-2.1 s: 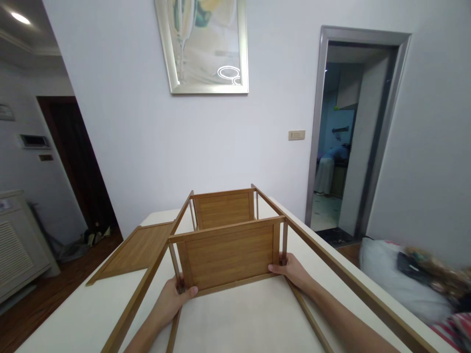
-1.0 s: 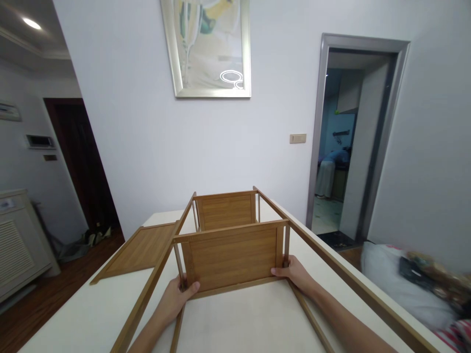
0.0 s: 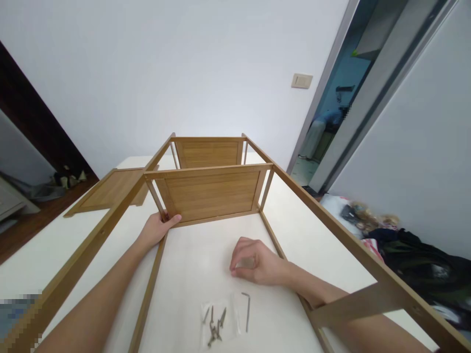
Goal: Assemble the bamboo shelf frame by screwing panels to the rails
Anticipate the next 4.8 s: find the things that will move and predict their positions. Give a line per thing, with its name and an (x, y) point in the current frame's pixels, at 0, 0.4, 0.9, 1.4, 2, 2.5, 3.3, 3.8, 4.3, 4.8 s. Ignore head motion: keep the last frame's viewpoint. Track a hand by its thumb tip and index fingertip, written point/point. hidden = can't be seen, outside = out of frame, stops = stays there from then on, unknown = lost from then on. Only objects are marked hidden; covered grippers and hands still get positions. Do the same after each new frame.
metal screw: (222, 317) (222, 317) (227, 304) (231, 289) (262, 220) hidden hidden hidden hidden hidden
right hand: (233, 271)/(233, 271) (236, 319)/(226, 300) (230, 325)/(225, 316) (231, 293)/(232, 293) (261, 221)/(258, 219) (289, 175)/(288, 175) (283, 163)/(283, 162) (283, 165)/(283, 166) stops

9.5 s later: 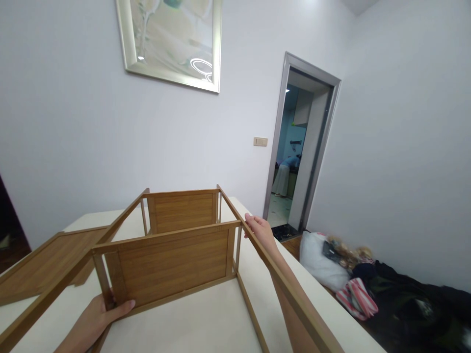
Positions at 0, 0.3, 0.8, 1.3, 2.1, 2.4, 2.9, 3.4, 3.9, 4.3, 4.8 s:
left hand: (136, 294)/(140, 281) (136, 294)/(137, 289) (136, 294)/(137, 289) (136, 294)/(138, 290) (137, 294)/(138, 288) (137, 295)/(137, 289) (136, 294)/(138, 287) (137, 295)/(138, 290) stops
right hand: (244, 213)/(248, 227) (245, 221)/(245, 221) (245, 213)/(249, 228) (245, 223)/(245, 222) (244, 222)/(245, 223) (244, 219)/(245, 224) stops

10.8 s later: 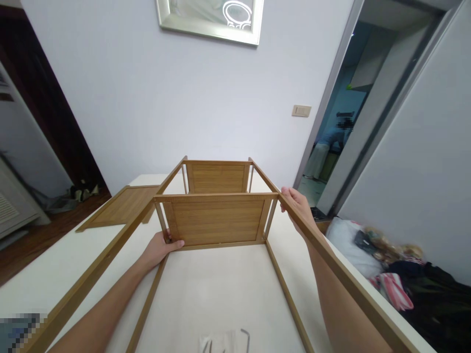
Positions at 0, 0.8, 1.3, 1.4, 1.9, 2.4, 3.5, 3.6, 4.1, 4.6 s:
left hand: (186, 241)/(184, 233) (185, 239)/(187, 231) (185, 238)/(187, 230) (185, 238)/(187, 230) (184, 238)/(185, 235) (185, 238)/(184, 235) (187, 237)/(186, 233) (187, 237)/(186, 232) (184, 233)/(175, 225) (188, 314)/(184, 310)
right hand: (282, 188)/(284, 202) (281, 191)/(282, 196) (281, 191)/(282, 196) (281, 191)/(282, 196) (281, 191)/(284, 199) (281, 190)/(282, 197) (265, 236)/(263, 229) (262, 237)/(260, 228) stops

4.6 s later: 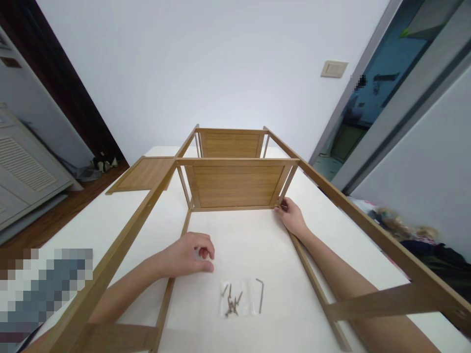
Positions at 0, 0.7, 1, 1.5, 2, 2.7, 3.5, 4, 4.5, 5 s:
bamboo shelf panel: (236, 184) (238, 185) (243, 186) (250, 184) (252, 183) (248, 185) (246, 185) (247, 186) (241, 186) (239, 187)
metal screw: (224, 290) (229, 294) (230, 296) hidden hidden hidden hidden hidden hidden (188, 212)
left hand: (214, 264)/(209, 261) (237, 304)/(236, 306) (239, 312)/(238, 305) (240, 301)/(238, 301) (215, 227)/(221, 229) (180, 208)/(182, 208) (183, 209)/(187, 212) (182, 208)/(188, 211) (186, 209)/(189, 213) (184, 212)/(188, 211)

